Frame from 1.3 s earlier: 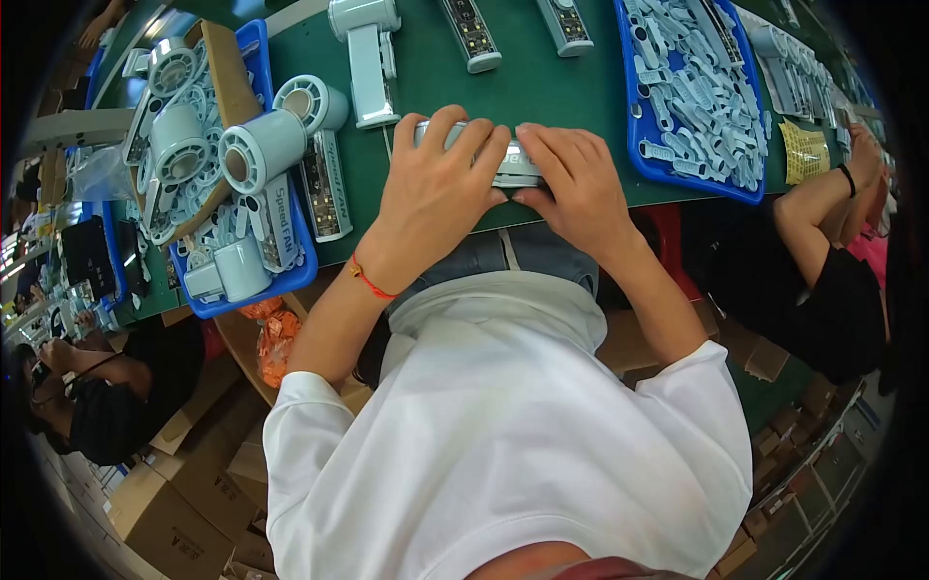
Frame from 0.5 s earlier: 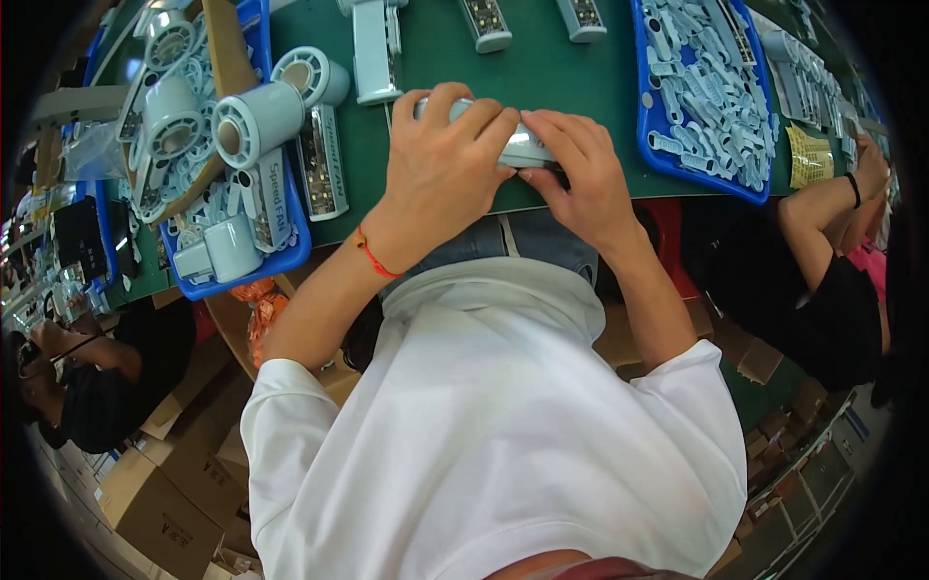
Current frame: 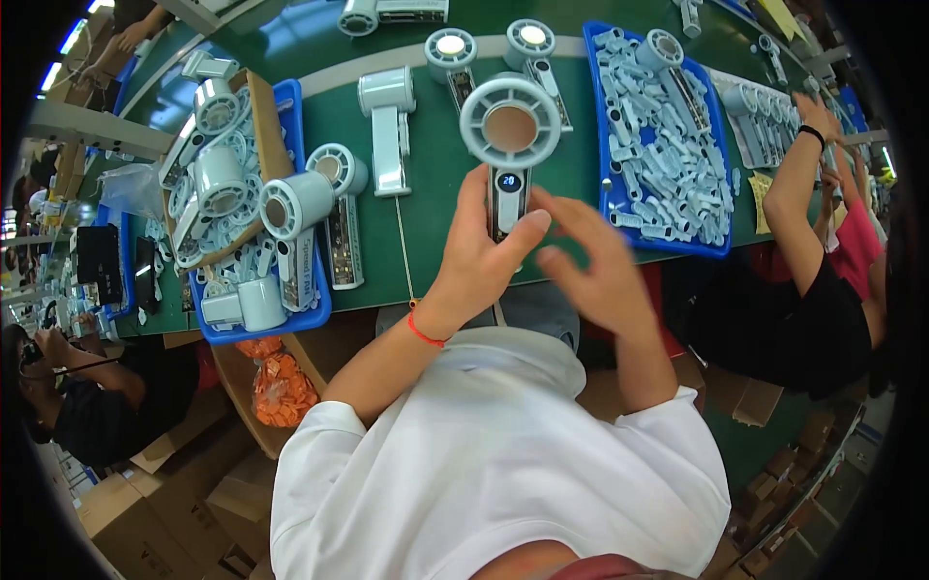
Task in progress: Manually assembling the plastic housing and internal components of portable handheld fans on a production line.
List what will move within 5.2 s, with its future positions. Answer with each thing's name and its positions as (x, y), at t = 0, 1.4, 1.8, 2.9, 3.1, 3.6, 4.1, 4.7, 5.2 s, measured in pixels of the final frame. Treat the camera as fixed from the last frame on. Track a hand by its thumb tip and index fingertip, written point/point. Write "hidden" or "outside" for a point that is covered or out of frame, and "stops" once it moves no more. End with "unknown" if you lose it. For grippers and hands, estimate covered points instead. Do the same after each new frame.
light blue handheld fan: (509, 152) outside stops
light blue handheld fan: (389, 13) (337, 103) (341, 101) (349, 96) stops
light blue handheld fan: hidden outside outside (479, 215) (483, 196) (511, 191) (519, 193) (518, 194) (527, 196)
small light blue button cover: hidden (637, 172) (639, 203) (549, 218) (543, 228) (532, 224) (534, 229) (524, 226) (529, 233)
left hand: (540, 216)/(506, 166) (335, 97)/(371, 76) outside (504, 251)/(487, 208) (514, 242)/(490, 190) (537, 255)/(499, 178) (537, 252)/(500, 175) (522, 243)/(506, 194) (529, 256)/(523, 203)
right hand: (546, 243)/(538, 205) (638, 181)/(626, 156) (633, 218)/(648, 179) (561, 230)/(546, 200) (546, 236)/(536, 203) (538, 224)/(539, 203) (535, 226)/(537, 211) (521, 223)/(526, 210) (522, 232)/(509, 199)

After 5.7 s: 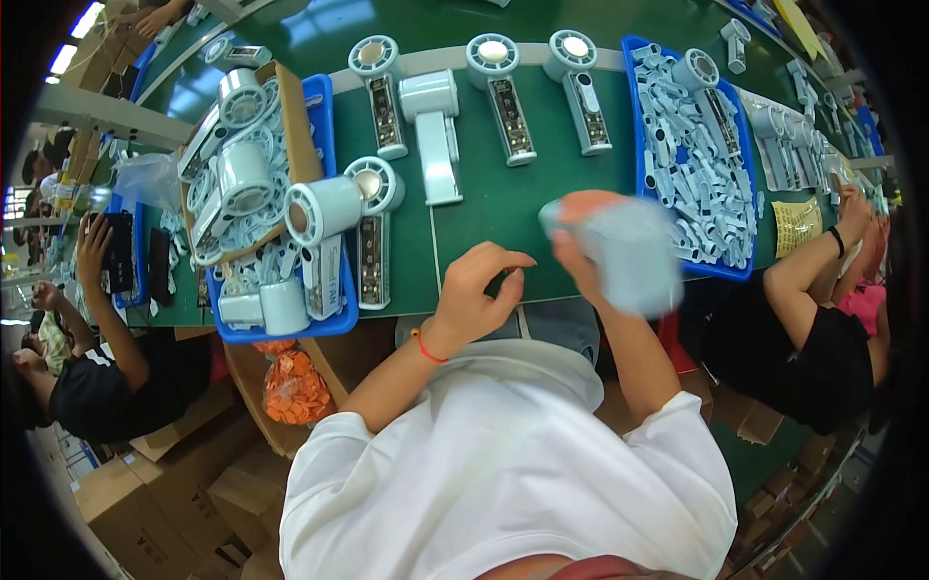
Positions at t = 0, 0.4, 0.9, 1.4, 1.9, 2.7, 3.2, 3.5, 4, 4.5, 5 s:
light blue handheld fan: (617, 246) (527, 240) (529, 241) (525, 240) (524, 236) (527, 232) (537, 206) (505, 240) (543, 216) (499, 206) (512, 216)
light blue handheld fan: (320, 1) (320, 1) (320, 1) (320, 1) (320, 1) (320, 1) (320, 1) outside outside (543, 88) (543, 88)
small light blue button cover: hidden hidden hidden hidden hidden hidden hidden (514, 279) (542, 258) (513, 245) (515, 257)
left hand: (520, 277)/(532, 268) (543, 273)/(542, 225) (541, 269)/(539, 231) (541, 266)/(538, 232) (535, 257)/(538, 230) (534, 261)/(539, 233) (565, 275)/(505, 189) (537, 274)/(525, 246) (550, 264)/(521, 212) (513, 254)/(489, 192) (518, 275)/(518, 233)
right hand: (560, 229)/(566, 206) (557, 269)/(543, 217) (566, 266)/(550, 223) (563, 266)/(553, 226) (560, 262)/(551, 223) (560, 261)/(557, 220) (571, 269)/(578, 206) outside outside (524, 253)/(515, 198) (541, 256)/(532, 210)

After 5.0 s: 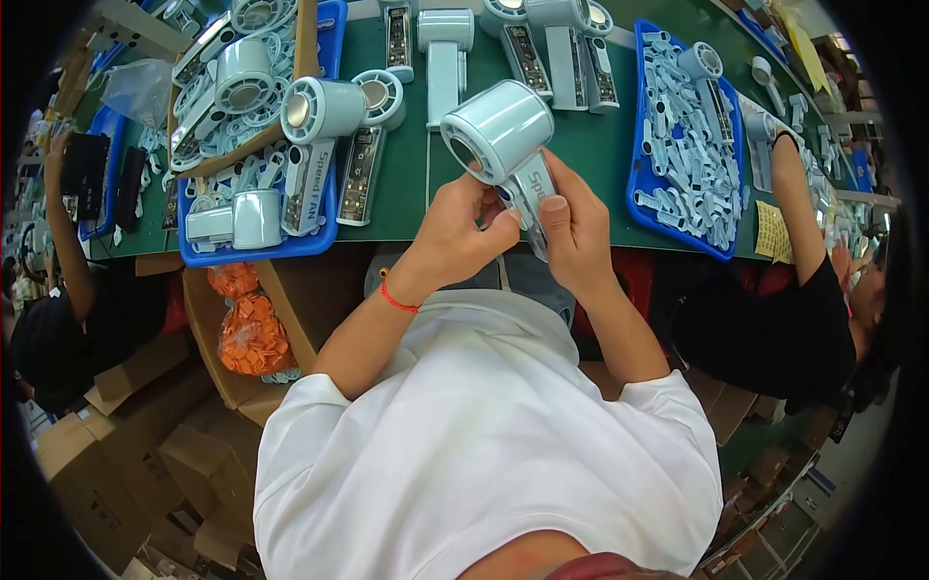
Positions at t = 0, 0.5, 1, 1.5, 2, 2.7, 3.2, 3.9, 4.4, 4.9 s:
light blue handheld fan: (512, 159) (578, 182) (586, 218) (520, 199) (520, 203) (513, 205) (521, 20) outside hidden hidden
light blue handheld fan: outside outside outside outside outside outside outside outside outside (513, 156)
small light blue button cover: (509, 202) hidden hidden hidden hidden hidden (516, 49) outside hidden hidden
small light blue button cover: hidden hidden hidden hidden hidden hidden hidden hidden (620, 160) (546, 190)
left hand: (516, 213)/(518, 174) (509, 214)/(540, 165) (494, 206)/(509, 197) (522, 227)/(537, 190) (517, 212)/(530, 189) (527, 231)/(536, 192) (572, 50)/(530, 14) outside outside (551, 214)/(517, 154)
right hand: (546, 193)/(537, 152) (530, 217)/(543, 161) (540, 210)/(549, 197) (550, 238)/(546, 186) (546, 235)/(550, 191) (546, 236)/(551, 196) (670, 133)/(674, 126) (670, 151)/(680, 133) (627, 163)/(622, 133) (550, 194)/(548, 166)

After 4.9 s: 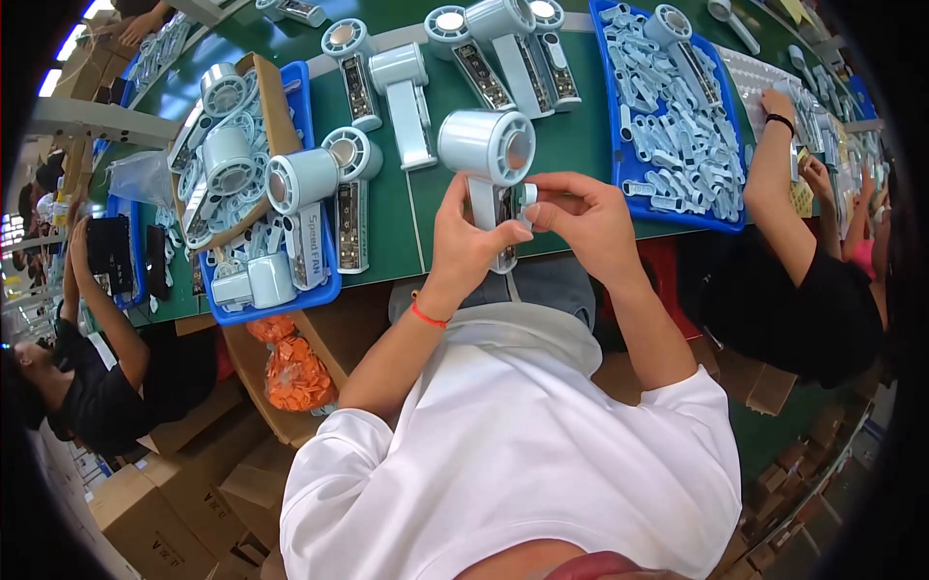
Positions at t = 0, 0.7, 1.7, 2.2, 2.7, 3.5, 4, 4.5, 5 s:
light blue handheld fan: (489, 177) (506, 175) (507, 173) (511, 180) (515, 171) (492, 218) (508, 232) stops
left hand: (534, 228)/(495, 173) (533, 240)/(494, 167) (522, 231)/(489, 172) (523, 237)/(502, 186) (527, 238)/(505, 178) (532, 272)/(546, 239) (516, 251)/(514, 208) (516, 254)/(518, 214) (520, 254)/(517, 215)
right hand: (530, 208)/(526, 179) (526, 210)/(533, 195) (522, 208)/(531, 199) (526, 206)/(509, 168) (510, 209)/(506, 173) (521, 237)/(499, 189) (543, 251)/(532, 205) (547, 251)/(531, 210) (547, 250)/(533, 215)

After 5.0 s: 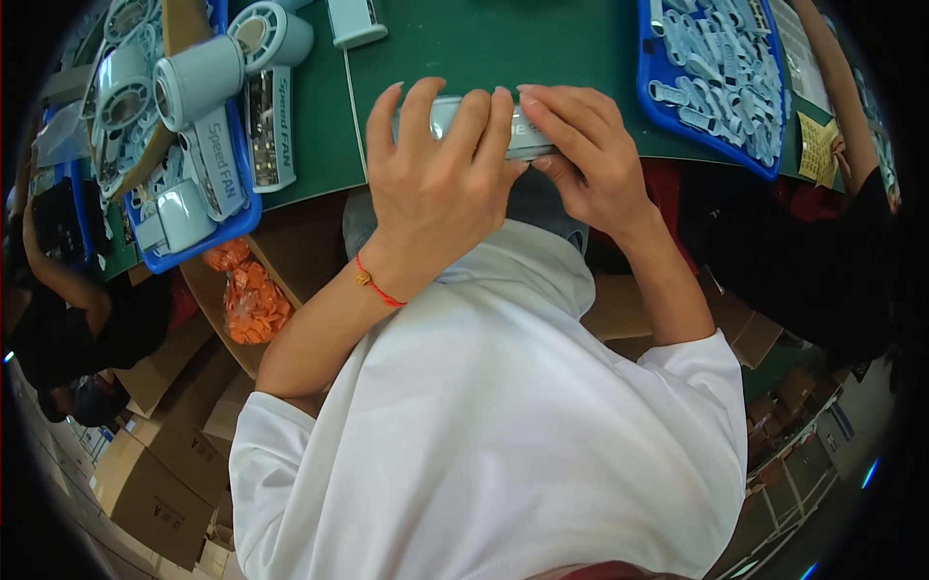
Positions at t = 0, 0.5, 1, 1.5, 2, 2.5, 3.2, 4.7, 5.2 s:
light blue handheld fan: hidden hidden hidden hidden hidden hidden (446, 48) (494, 57) (604, 104)
small light blue button cover: hidden hidden hidden hidden hidden (631, 30) (560, 65) (512, 98) hidden
left hand: (504, 155)/(501, 102) (504, 154)/(499, 107) (505, 143)/(455, 54) unknown
right hand: (540, 154)/(525, 104) (547, 155)/(524, 104) (548, 160)/(541, 90) (667, 58)/(663, 31) (647, 41)/(657, 21) (634, 41)/(632, 10) (560, 85)/(549, 39) (509, 99)/(529, 91) (507, 101)/(530, 39)

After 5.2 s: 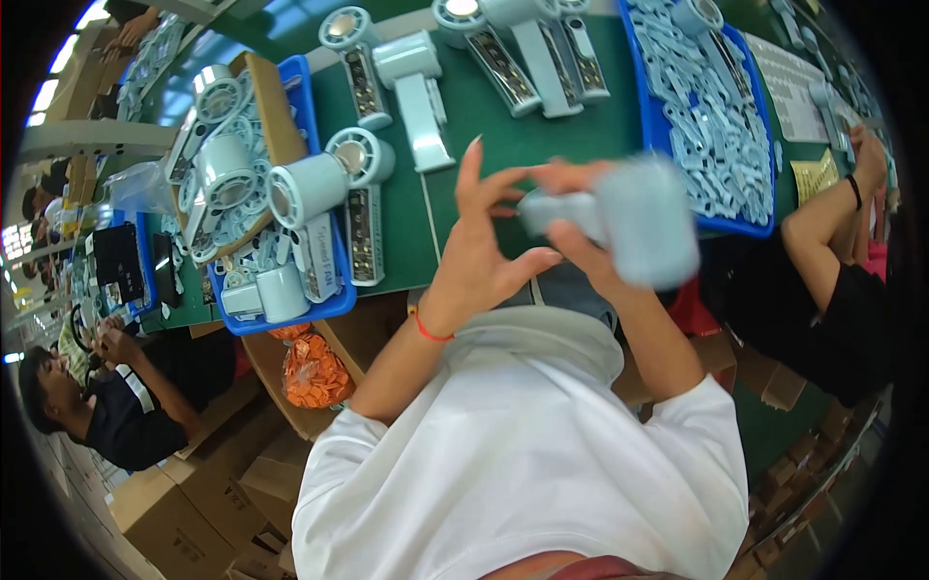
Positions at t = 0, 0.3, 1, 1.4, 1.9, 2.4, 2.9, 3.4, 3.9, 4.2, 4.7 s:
light blue handheld fan: (617, 217) (640, 229) (508, 214) (505, 216) (507, 217) (506, 205) (530, 133) outside outside outside hidden
small light blue button cover: hidden hidden hidden hidden hidden (534, 231) (531, 167) outside hidden hidden hidden
small light blue button cover: hidden hidden hidden hidden hidden hidden hidden hidden hidden (684, 138) (621, 164)
left hand: (549, 244)/(488, 150) (517, 269)/(524, 256) (517, 243)/(523, 200) (519, 245)/(521, 201) (519, 243)/(520, 202) (514, 236)/(458, 178) (556, 192)/(534, 139) outside outside (275, 53)/(242, 54) (329, 229)/(291, 221)
right hand: (548, 225)/(562, 172) (553, 203)/(558, 186) (545, 243)/(536, 195) (544, 245)/(535, 196) (548, 242)/(536, 198) (549, 242)/(545, 188) (675, 175)/(672, 142) (664, 186)/(662, 168) (682, 142)/(669, 109) (680, 142)/(678, 116) (617, 173)/(608, 139)

